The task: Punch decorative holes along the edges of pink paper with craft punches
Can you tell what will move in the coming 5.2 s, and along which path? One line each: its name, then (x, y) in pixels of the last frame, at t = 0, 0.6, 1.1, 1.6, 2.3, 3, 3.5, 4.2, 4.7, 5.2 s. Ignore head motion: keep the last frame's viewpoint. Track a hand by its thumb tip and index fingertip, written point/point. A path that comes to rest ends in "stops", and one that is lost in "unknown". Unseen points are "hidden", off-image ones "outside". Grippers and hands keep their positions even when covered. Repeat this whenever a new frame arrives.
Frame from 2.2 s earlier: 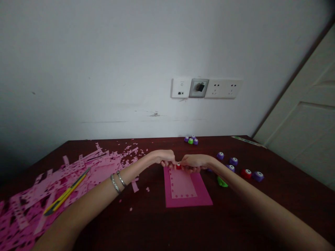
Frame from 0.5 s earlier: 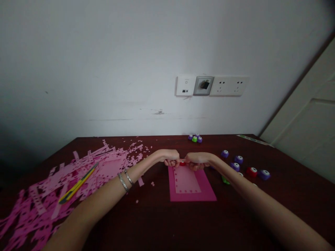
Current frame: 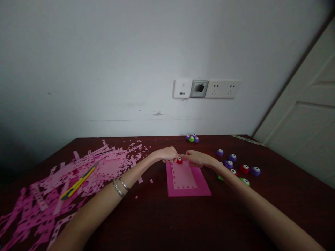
left hand: (179, 157)/(175, 162) (188, 193)/(181, 171) unknown
right hand: (181, 156)/(188, 162) (182, 162)/(179, 159) (183, 162)/(179, 160) (183, 162)/(180, 160) (183, 162)/(179, 160) (182, 159)/(190, 163) (182, 161)/(185, 164) (182, 162)/(187, 161) (183, 162)/(188, 163) (182, 163)/(181, 159)

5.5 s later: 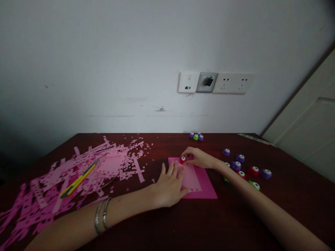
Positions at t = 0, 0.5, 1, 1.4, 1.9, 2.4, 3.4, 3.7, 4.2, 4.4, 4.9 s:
red craft punch: (183, 160) (183, 159) (182, 159) (182, 159) (186, 152) (204, 144) (216, 154) stops
right hand: (185, 162)/(182, 158) (186, 161)/(182, 158) (186, 160)/(181, 158) (186, 161)/(182, 157) (188, 155)/(185, 152) (204, 146)/(204, 144) (210, 145)/(208, 144) (200, 138)/(199, 139) (194, 136)/(194, 133) stops

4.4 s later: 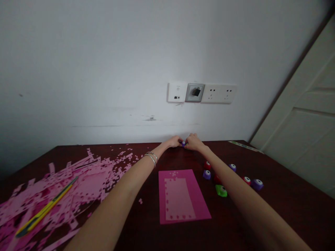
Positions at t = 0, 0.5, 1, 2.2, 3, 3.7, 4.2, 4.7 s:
purple craft punch: (184, 144) (183, 144) (181, 139) (176, 174) stops
left hand: (182, 147)/(184, 145) (182, 147)/(183, 145) (181, 142)/(181, 139) (176, 180)/(174, 173) (168, 182)/(166, 181) (167, 182)/(165, 182) (167, 180)/(164, 180) (166, 179)/(163, 180)
right hand: (185, 146)/(187, 144) (183, 146)/(186, 144) (183, 142)/(183, 139) (181, 178)/(179, 172) (185, 181)/(187, 181) (188, 179)/(189, 184) (187, 177)/(187, 182) (187, 177)/(186, 181)

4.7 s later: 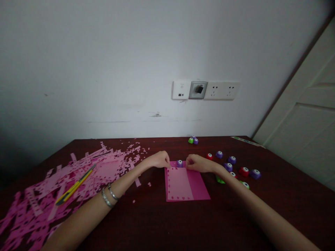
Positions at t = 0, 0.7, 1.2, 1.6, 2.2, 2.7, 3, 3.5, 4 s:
left hand: (171, 168)/(168, 168) (171, 167)/(168, 168) (171, 165)/(168, 166) (170, 165)/(168, 166) (169, 165)/(168, 166) (170, 154)/(165, 157) (178, 153)/(172, 160) (186, 160)/(177, 164) (185, 162)/(176, 165)
right hand: (189, 167)/(189, 169) (189, 166)/(189, 169) (188, 164)/(187, 167) (187, 163)/(187, 166) (187, 162)/(186, 166) (185, 158)/(188, 162) (180, 157)/(190, 165) (179, 163)/(189, 167) (180, 165)/(187, 169)

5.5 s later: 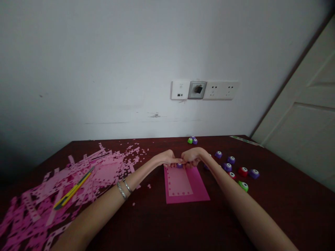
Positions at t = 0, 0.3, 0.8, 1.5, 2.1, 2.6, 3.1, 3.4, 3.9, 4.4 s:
left hand: (185, 161)/(175, 167) (186, 162)/(175, 167) (181, 160)/(174, 167) (183, 165)/(175, 169) (180, 166)/(175, 169) (179, 166)/(177, 169) (178, 165)/(176, 167) (178, 166)/(175, 166) (183, 166)/(175, 165) (182, 162)/(174, 165)
right hand: (182, 165)/(185, 168) (183, 166)/(186, 169) (176, 164)/(185, 166) (176, 159)/(187, 166) (178, 162)/(189, 166) (177, 163)/(186, 166) (177, 164)/(188, 167) (178, 164)/(188, 166) (181, 168)/(179, 163) (181, 168)/(179, 163)

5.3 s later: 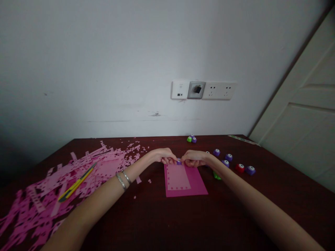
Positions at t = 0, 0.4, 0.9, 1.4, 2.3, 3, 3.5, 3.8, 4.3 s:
purple craft punch: (178, 162) (179, 162) (178, 161) (178, 161) (180, 159) (199, 161) (212, 171) stops
left hand: (179, 162)/(175, 164) (176, 161)/(175, 163) (179, 159)/(172, 162) (173, 167)/(172, 166) (182, 185)/(179, 170) (183, 186)/(179, 170) (183, 186)/(179, 169) (184, 178)/(183, 162) (182, 140)/(183, 141)
right hand: (181, 162)/(187, 163) (181, 162)/(186, 163) (183, 158)/(190, 161) (183, 161)/(183, 159) (182, 162)/(180, 159) (201, 164)/(200, 161) (214, 175)/(213, 173) (212, 164)/(211, 162) (194, 142)/(194, 142)

